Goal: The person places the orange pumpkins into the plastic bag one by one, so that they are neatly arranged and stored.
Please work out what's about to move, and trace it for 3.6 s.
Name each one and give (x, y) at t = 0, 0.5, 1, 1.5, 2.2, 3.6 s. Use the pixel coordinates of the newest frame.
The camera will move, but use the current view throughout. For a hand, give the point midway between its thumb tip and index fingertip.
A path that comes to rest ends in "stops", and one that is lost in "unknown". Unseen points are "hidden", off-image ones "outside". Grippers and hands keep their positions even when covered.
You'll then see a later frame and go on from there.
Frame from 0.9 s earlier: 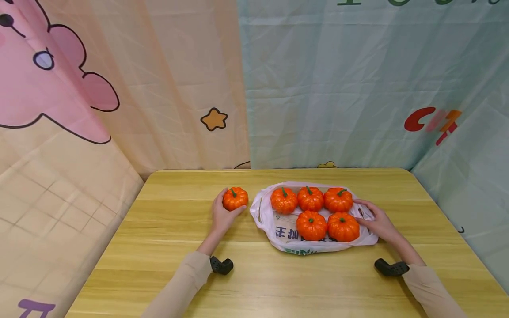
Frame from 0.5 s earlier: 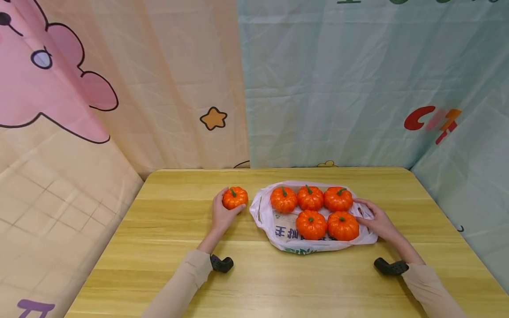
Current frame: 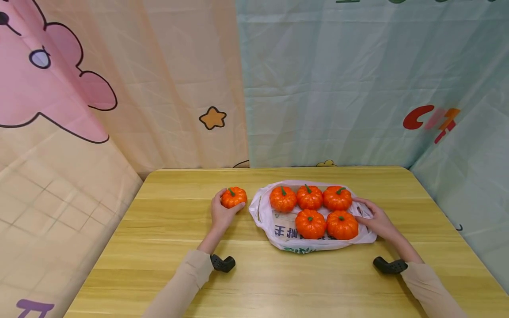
small orange pumpkin: (234, 198) (236, 201) (242, 200) (258, 205) (277, 216) (281, 224)
left hand: (233, 197) (235, 199) (241, 200) (258, 204) (277, 216) (276, 224)

